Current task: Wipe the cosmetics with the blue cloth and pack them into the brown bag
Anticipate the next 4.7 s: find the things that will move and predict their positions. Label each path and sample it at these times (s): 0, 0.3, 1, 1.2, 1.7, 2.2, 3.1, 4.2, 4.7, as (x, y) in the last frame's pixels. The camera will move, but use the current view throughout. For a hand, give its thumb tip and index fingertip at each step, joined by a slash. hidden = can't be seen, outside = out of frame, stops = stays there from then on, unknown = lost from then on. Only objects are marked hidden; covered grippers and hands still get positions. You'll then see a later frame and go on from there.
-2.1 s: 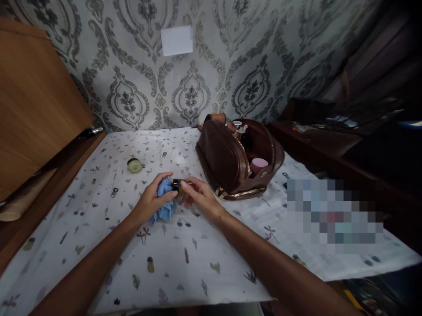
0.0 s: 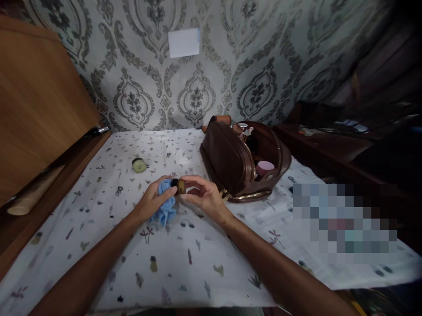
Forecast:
blue cloth: (166, 202) (161, 211) (164, 205) (164, 208) (170, 207) (173, 206) (174, 204) stops
left hand: (177, 186)/(176, 186) (174, 179)/(169, 205) (175, 185)/(175, 191) (173, 183)/(169, 198) (178, 189)/(177, 187) (180, 190)/(179, 183) (181, 192)/(179, 183) (182, 196)/(181, 182) (182, 196)/(182, 182)
right hand: (180, 197)/(180, 180) (178, 200)/(175, 185) (179, 199)/(179, 181) (179, 200)/(177, 183) (181, 193)/(181, 181) (185, 184)/(184, 184) (184, 185)/(183, 188) (187, 181)/(185, 195) (186, 181)/(184, 196)

